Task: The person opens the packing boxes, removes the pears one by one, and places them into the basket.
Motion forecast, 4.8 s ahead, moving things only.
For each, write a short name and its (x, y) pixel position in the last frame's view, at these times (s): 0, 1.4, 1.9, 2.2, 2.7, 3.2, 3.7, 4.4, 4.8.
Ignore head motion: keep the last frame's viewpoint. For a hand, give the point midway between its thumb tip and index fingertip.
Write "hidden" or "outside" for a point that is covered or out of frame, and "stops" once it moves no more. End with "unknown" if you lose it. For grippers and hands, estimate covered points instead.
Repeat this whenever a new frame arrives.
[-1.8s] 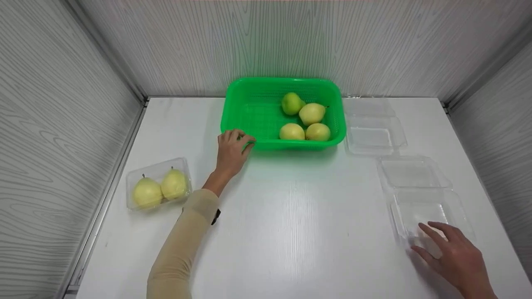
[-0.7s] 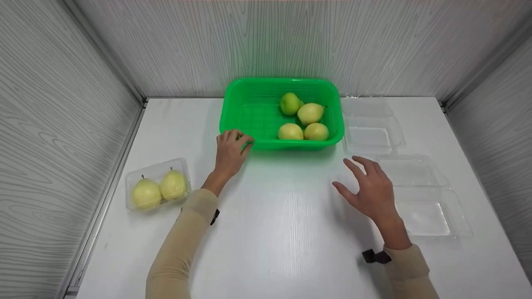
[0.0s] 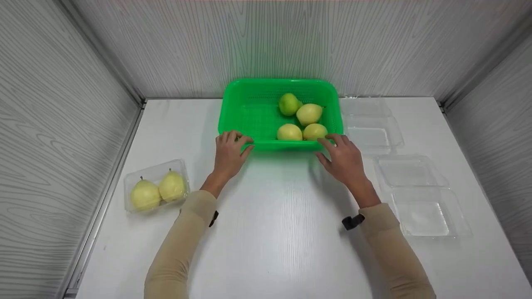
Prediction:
clear plastic clamshell box: (157, 186) (157, 186) (157, 186) (157, 186) (159, 184) (162, 185) (171, 186) (187, 187) (195, 186)
yellow pear: (172, 186) (172, 186) (172, 186) (172, 186) (173, 185) (177, 186) (185, 186) (200, 188) (208, 189)
yellow pear with dark stem: (145, 195) (145, 195) (145, 195) (145, 195) (151, 192) (153, 192) (161, 191) (175, 189) (183, 187)
left hand: (251, 140) (210, 152) (172, 168) (159, 177) (161, 179) (166, 180) (176, 180) (191, 181) (200, 180)

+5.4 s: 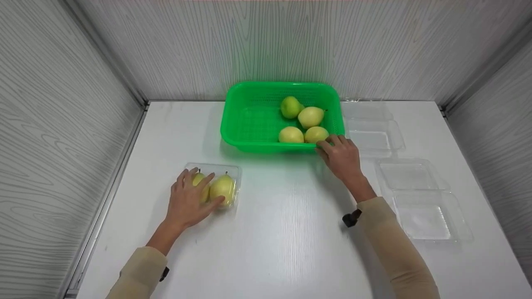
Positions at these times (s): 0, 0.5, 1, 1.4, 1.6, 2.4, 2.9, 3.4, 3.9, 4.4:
clear plastic clamshell box: (212, 187) (225, 188) (242, 189) (251, 191) (254, 191) (265, 197) (270, 200) stops
yellow pear: (223, 190) (235, 191) (249, 195) (257, 196) (261, 198) (271, 204) (276, 209) stops
yellow pear with dark stem: (199, 186) (213, 185) (229, 185) (237, 184) (241, 185) (254, 187) (260, 189) (263, 191) (258, 195) (258, 195)
left hand: (215, 182) (228, 183) (244, 185) (252, 187) (255, 188) (267, 195) (273, 199) (275, 200) (253, 186) (235, 193)
right hand: (313, 143) (313, 143) (313, 143) (313, 142) (313, 142) (313, 142) (313, 142) (313, 142) (311, 150) (300, 180)

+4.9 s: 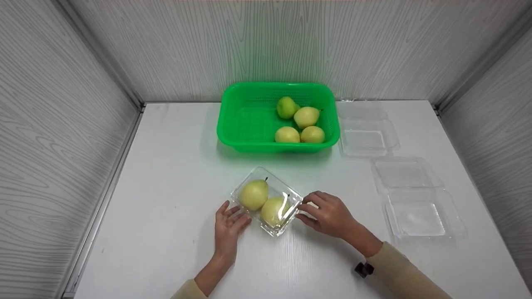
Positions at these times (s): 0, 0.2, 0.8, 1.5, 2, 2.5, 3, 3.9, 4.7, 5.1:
left hand: (233, 204) (237, 208) (243, 207) (247, 206) (249, 205) (250, 206) (251, 205) (252, 206) (252, 206) (254, 211)
right hand: (294, 207) (293, 211) (292, 211) (287, 214) (285, 215) (285, 218) (285, 218) (286, 219) (287, 220) (294, 199)

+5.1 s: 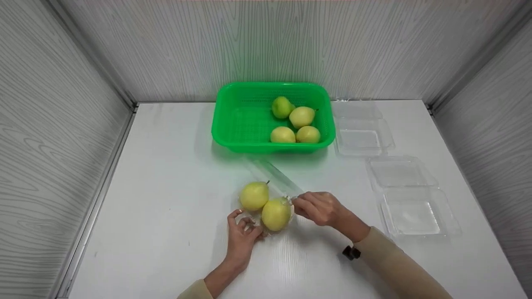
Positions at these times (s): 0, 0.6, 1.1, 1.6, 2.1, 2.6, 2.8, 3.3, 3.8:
clear plastic clamshell box: (268, 196) (273, 194) (279, 192) (280, 192) (282, 191) (285, 196) (286, 197) (288, 200) hidden
yellow pear: (276, 214) (276, 214) (276, 214) (276, 214) (278, 217) (282, 222) (285, 224) (289, 228) hidden
yellow pear with dark stem: (254, 196) (254, 196) (254, 196) (254, 196) (257, 197) (259, 204) (261, 208) (262, 215) hidden
left hand: (249, 212) (250, 213) (237, 203) (231, 190) (234, 188) (239, 197) (241, 201) (243, 212) unknown
right hand: (290, 200) (308, 188) (318, 177) (321, 175) stops

